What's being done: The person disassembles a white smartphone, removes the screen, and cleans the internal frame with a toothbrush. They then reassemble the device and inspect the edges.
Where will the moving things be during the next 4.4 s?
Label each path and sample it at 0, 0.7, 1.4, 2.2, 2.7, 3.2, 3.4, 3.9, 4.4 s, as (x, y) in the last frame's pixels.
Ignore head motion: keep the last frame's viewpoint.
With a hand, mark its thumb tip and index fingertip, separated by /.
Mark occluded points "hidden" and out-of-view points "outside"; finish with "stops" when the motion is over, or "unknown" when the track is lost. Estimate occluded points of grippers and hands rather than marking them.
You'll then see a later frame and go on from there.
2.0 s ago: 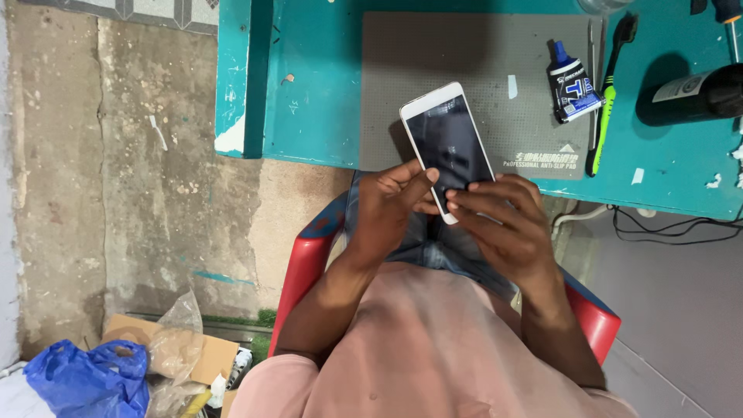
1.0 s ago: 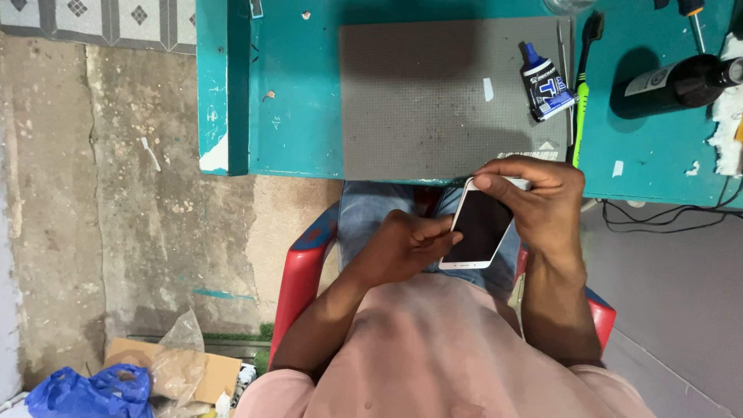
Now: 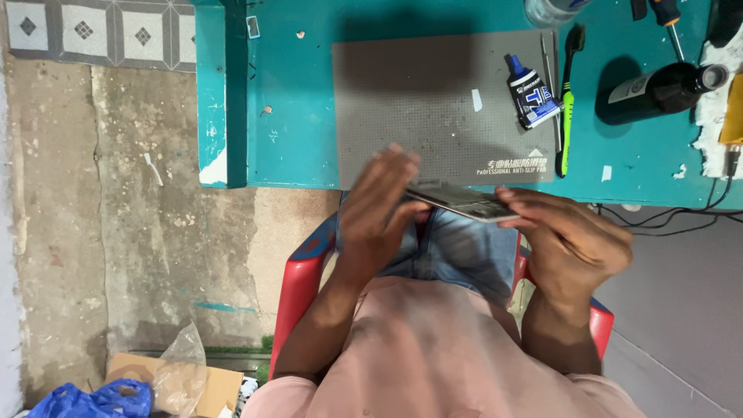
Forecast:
white smartphone screen panel: (462, 207) (450, 178) (440, 154) (443, 155) (441, 137) (448, 162) (442, 170) (423, 193) (437, 196)
metal smartphone internal frame: (462, 201) (444, 168) (445, 161) (449, 163) (459, 171) (451, 167) (454, 168) (434, 174) (413, 179)
left hand: (424, 198)/(412, 162) (409, 187)/(431, 173) (413, 182)/(437, 167) (418, 187)/(436, 171) (424, 199)/(431, 164) (420, 188)/(436, 168) (423, 186)/(430, 160) (429, 239)/(430, 156) (422, 242)/(429, 174)
right hand: (516, 199)/(521, 197) (472, 230)/(480, 231) (483, 215)/(496, 180) (483, 210)/(494, 179) (488, 208)/(498, 176) (480, 216)/(494, 178) (476, 205)/(490, 179) (432, 259)/(440, 196) (435, 248)/(465, 170)

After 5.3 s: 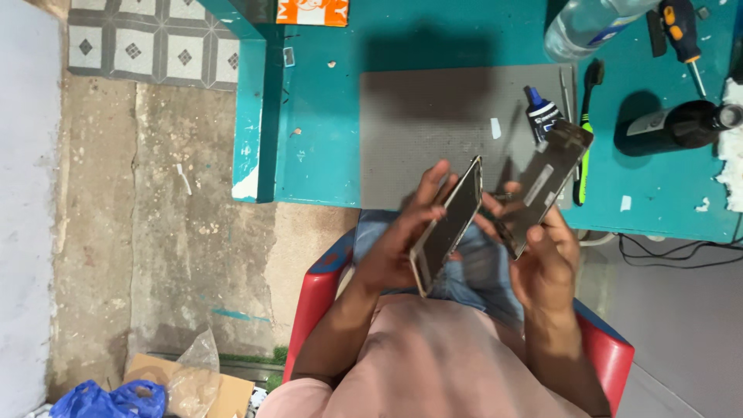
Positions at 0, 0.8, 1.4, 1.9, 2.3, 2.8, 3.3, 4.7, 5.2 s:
white smartphone screen panel: (543, 188) (482, 218) (466, 239) (456, 242) (450, 245) (446, 250) (447, 246) (456, 267) (451, 275)
metal smartphone internal frame: (447, 226) (456, 215) (446, 208) (423, 236) (427, 238) (432, 240) (437, 242) (448, 264) (443, 241)
left hand: (455, 266)/(443, 214) (458, 238)/(494, 254) (435, 255)/(415, 163) (442, 289)/(453, 200) (441, 280)/(459, 202) (440, 294)/(457, 208) (444, 292)/(452, 211) (443, 264)/(475, 246) (436, 274)/(474, 262)
right hand: (536, 226)/(519, 187) (486, 272)/(465, 227) (462, 288)/(479, 216) (454, 292)/(473, 232) (453, 293)/(464, 245) (451, 296)/(459, 251) (449, 300)/(452, 247) (462, 219)/(453, 201) (465, 222)/(460, 218)

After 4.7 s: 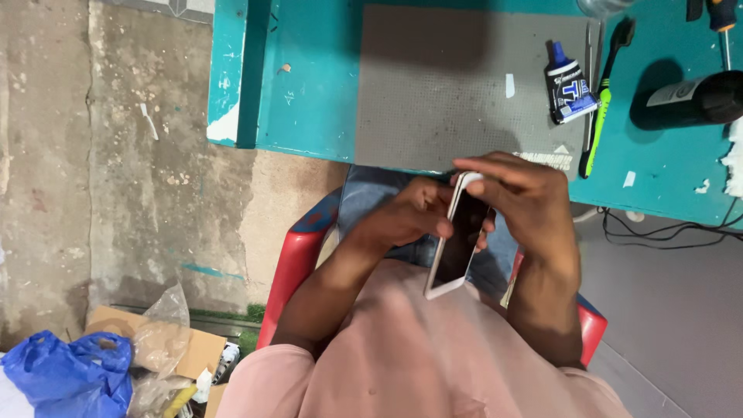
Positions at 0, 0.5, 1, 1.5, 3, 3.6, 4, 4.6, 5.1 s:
white smartphone screen panel: (460, 236) (454, 245) (453, 184) (460, 193) (492, 187) (479, 197) (488, 204) (483, 182) (483, 176)
metal smartphone internal frame: (452, 232) (449, 208) (446, 184) (455, 193) (443, 197) (451, 200) (446, 202) (440, 189) (435, 187)
left hand: (449, 232)/(482, 215) (440, 242)/(477, 233) (452, 212)/(460, 148) (460, 231)/(465, 152) (433, 202)/(455, 169) (453, 217)/(467, 170) (433, 217)/(452, 181) (428, 192)/(444, 169) (421, 187)/(438, 162)
right hand: (471, 186)/(463, 165) (474, 189)/(469, 184) (454, 259)/(474, 181) (459, 270)/(468, 204) (531, 237)/(506, 205) (498, 255)/(484, 194) (510, 261)/(496, 205) (520, 232)/(499, 196) (524, 220)/(495, 189)

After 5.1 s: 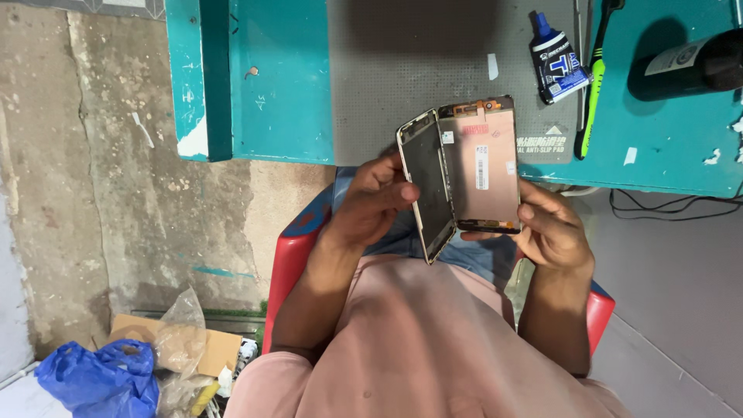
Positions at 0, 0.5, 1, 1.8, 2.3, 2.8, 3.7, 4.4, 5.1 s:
white smartphone screen panel: (482, 166) (481, 170) (480, 164) (483, 157) (480, 159) (456, 179) (441, 186) (457, 214) (446, 249)
metal smartphone internal frame: (427, 186) (422, 184) (414, 183) (418, 181) (421, 181) (435, 185) (435, 188) (452, 214) (441, 251)
left hand: (411, 188)/(431, 157) (403, 197)/(424, 159) (389, 189)/(417, 156) (391, 188)/(417, 155) (403, 197)/(421, 157) (432, 216)/(442, 148) (444, 227)/(454, 150) (451, 254)/(471, 183) (451, 263)/(456, 234)
right hand: (528, 211)/(496, 180) (527, 221)/(496, 185) (524, 204)/(490, 173) (528, 194)/(499, 163) (522, 207)/(504, 169) (469, 242)/(476, 191) (445, 263)/(450, 215) (473, 228)/(491, 188) (467, 206)/(459, 215)

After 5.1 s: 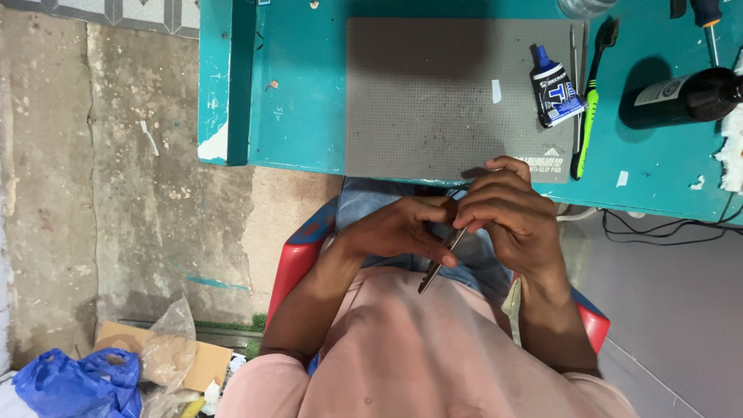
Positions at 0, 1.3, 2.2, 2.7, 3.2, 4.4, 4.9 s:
white smartphone screen panel: (447, 252) hidden hidden hidden hidden hidden (484, 100)
metal smartphone internal frame: (442, 254) (463, 165) (469, 182) (470, 193) (470, 198) (482, 135) (482, 110)
left hand: (452, 267)/(456, 240) (434, 163)/(439, 143) (443, 174)/(447, 148) (447, 183)/(452, 156) (450, 191)/(458, 166) (402, 145)/(418, 123) (419, 107)/(427, 93)
right hand: (468, 212)/(461, 219) (503, 197)/(499, 179) (492, 186)/(487, 181) (508, 173)/(504, 164) (502, 168)/(500, 171) (537, 128)/(541, 112) (533, 111)/(537, 113)

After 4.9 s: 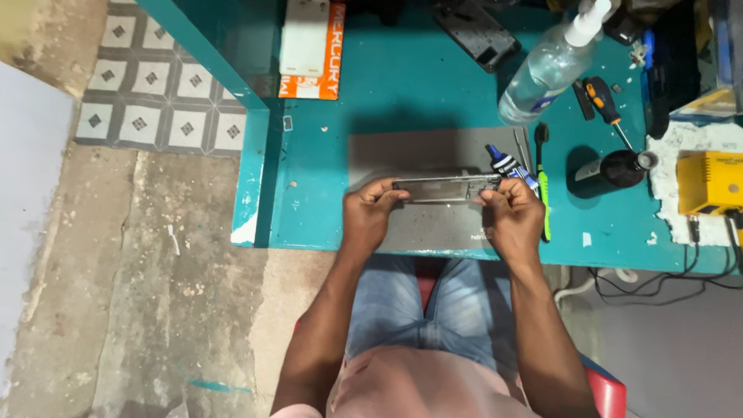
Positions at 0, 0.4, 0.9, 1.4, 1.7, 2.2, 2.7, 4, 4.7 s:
metal smartphone internal frame: (447, 190) (446, 188) hidden hidden hidden hidden hidden (455, 172) (459, 173)
left hand: (400, 189)/(405, 180) (396, 184)/(403, 176) (395, 179)/(391, 152) (396, 182)/(388, 146) (393, 178)/(400, 156) (397, 175)/(401, 157) (401, 174)/(402, 159) (411, 176)/(412, 157) (407, 179)/(415, 166)
right hand: (485, 190)/(488, 191) (485, 191)/(485, 186) (491, 194)/(480, 193) (493, 188)/(507, 154) (504, 183)/(514, 150) (494, 186)/(511, 151) (495, 186)/(511, 156) (496, 181)/(499, 171) (490, 182)/(498, 165)

